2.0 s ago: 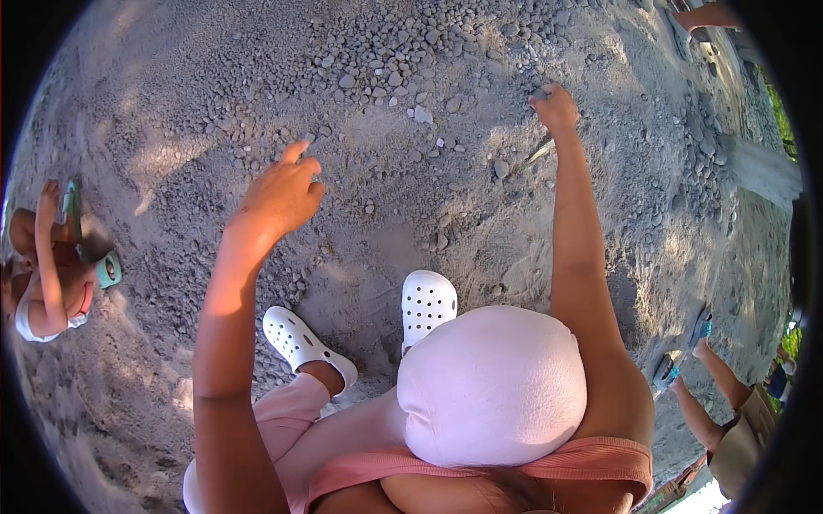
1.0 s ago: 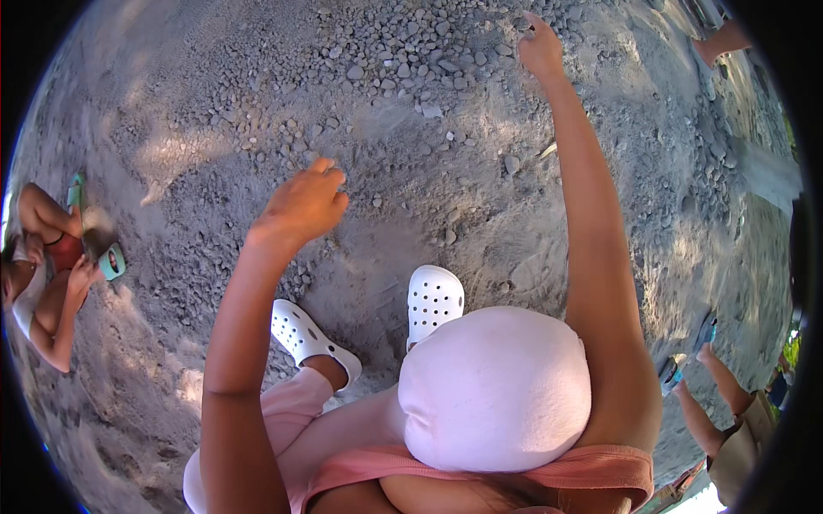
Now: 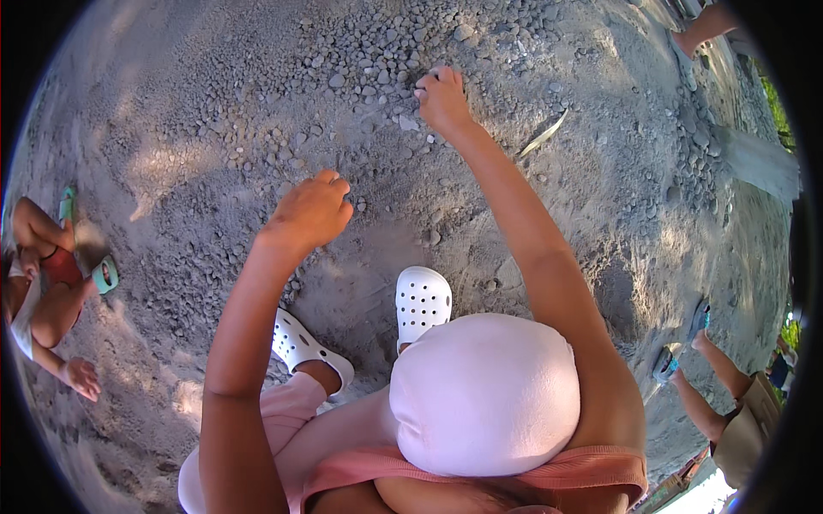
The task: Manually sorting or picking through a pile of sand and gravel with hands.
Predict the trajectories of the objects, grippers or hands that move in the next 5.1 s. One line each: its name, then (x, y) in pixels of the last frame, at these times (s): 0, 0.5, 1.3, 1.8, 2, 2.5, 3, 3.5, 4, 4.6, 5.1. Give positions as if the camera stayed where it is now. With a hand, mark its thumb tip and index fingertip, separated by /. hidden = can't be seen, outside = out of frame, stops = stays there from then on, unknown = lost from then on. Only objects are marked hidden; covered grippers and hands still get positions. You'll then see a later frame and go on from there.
left hand: (342, 204)/(339, 190) (398, 161)/(402, 141) (411, 138)/(417, 92) (387, 82)/(390, 17) (376, 74)/(367, 6) (365, 81)/(358, 20) (414, 59)/outside (415, 79)/(416, 10) (467, 100)/(476, 21) (397, 84)/(374, 68) (320, 106)/(329, 102)
right hand: (423, 96)/(425, 82) (443, 266)/(415, 258) (516, 281)/(565, 222) (459, 60)/outside unknown

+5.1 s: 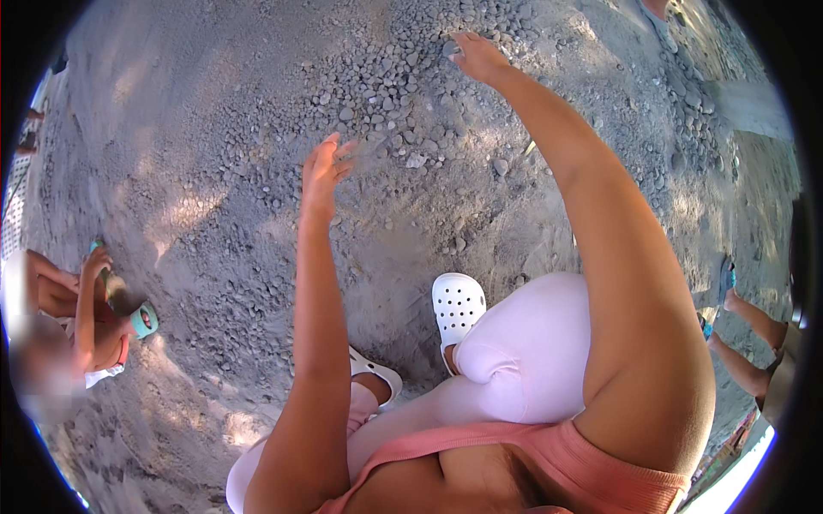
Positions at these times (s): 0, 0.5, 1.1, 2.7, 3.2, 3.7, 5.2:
left hand: (329, 141)/(336, 136) (301, 173)/(315, 163) (297, 174)/(313, 165) (395, 161)/(411, 144) (363, 169)/(365, 151) (358, 187)/(360, 168) (362, 209)/(348, 209)
right hand: (460, 55)/(455, 37) (429, 59)/(423, 39) (497, 22)/(501, 15) (672, 147)/(689, 125) (479, 147)/(466, 130) (470, 167)/(439, 146) (456, 211)/(444, 202)

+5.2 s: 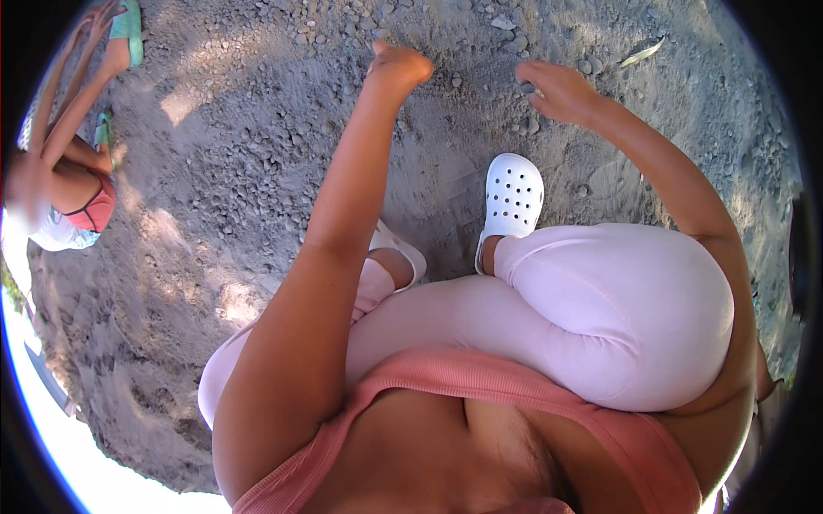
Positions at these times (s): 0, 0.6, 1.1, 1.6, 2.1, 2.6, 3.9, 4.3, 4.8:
handful of dark gray stones: hidden hidden (455, 39) (469, 45) (478, 51) (448, 30) (506, 31) (519, 50) hidden
left hand: (428, 63)/(410, 62) (456, 51)/(438, 47) (465, 48)/(457, 31) (469, 52)/(472, 39) (476, 64)/(478, 47) (453, 43)/(455, 28) (529, 27)/(518, 11) (508, 20)/(519, 24) outside/(578, 6)
right hand: (538, 94)/(528, 79) (522, 70)/(501, 54) (528, 58)/(519, 45) (505, 31)/(492, 11) outside (518, 23)/(495, 9) outside/(472, 19) (516, 24)/(498, 33) (772, 179)/(785, 196)

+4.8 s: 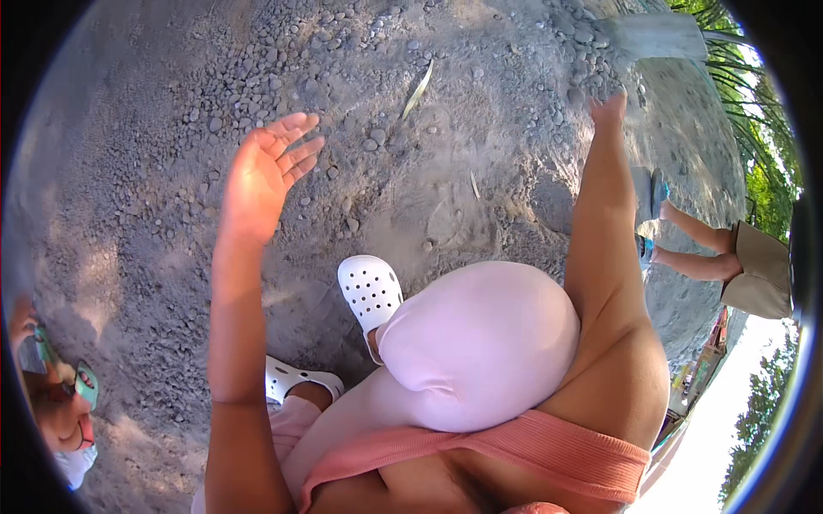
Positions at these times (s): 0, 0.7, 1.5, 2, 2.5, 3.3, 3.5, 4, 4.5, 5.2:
handful of gray pebbles: hidden hidden hidden hidden (278, 109) (267, 123) (247, 213) (240, 233) (235, 233) (227, 228)
left hand: (247, 141)/(281, 130) (191, 186)/(219, 170) (189, 211)/(210, 192) (185, 213)/(208, 195) (185, 217)/(206, 198) (202, 210)/(226, 193) (233, 208)/(257, 190) (228, 203)/(249, 189) (217, 217)/(230, 211) (205, 223)/(222, 206)
right hand: (556, 82)/(577, 80) (347, 41)/(360, 27) (287, 36)/(294, 18) (278, 70)/(283, 55) (279, 104)/(286, 96) (257, 129)/(265, 120) (239, 214)/(239, 204) (254, 237)/(243, 230) (214, 158)/(196, 153) (254, 147)/(240, 146)

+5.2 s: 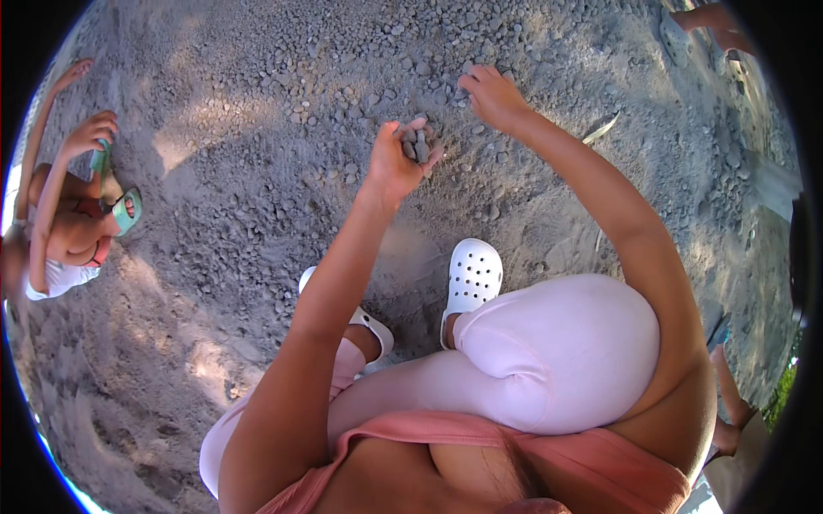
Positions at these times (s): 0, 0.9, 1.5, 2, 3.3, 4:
handful of gray pebbles: (415, 144) (418, 143) (395, 99) (404, 112) hidden hidden
left hand: (396, 125)/(423, 123) (395, 123)/(420, 122) (361, 82)/(392, 67) (366, 97)/(404, 81) (505, 132)/(498, 83) (453, 180)/(457, 148)
right hand: (477, 94)/(465, 84) (457, 144)/(450, 132) (489, 48)/(451, 66) (495, 63)/(450, 83) (725, 177)/(723, 180) (546, 50)/(548, 32)

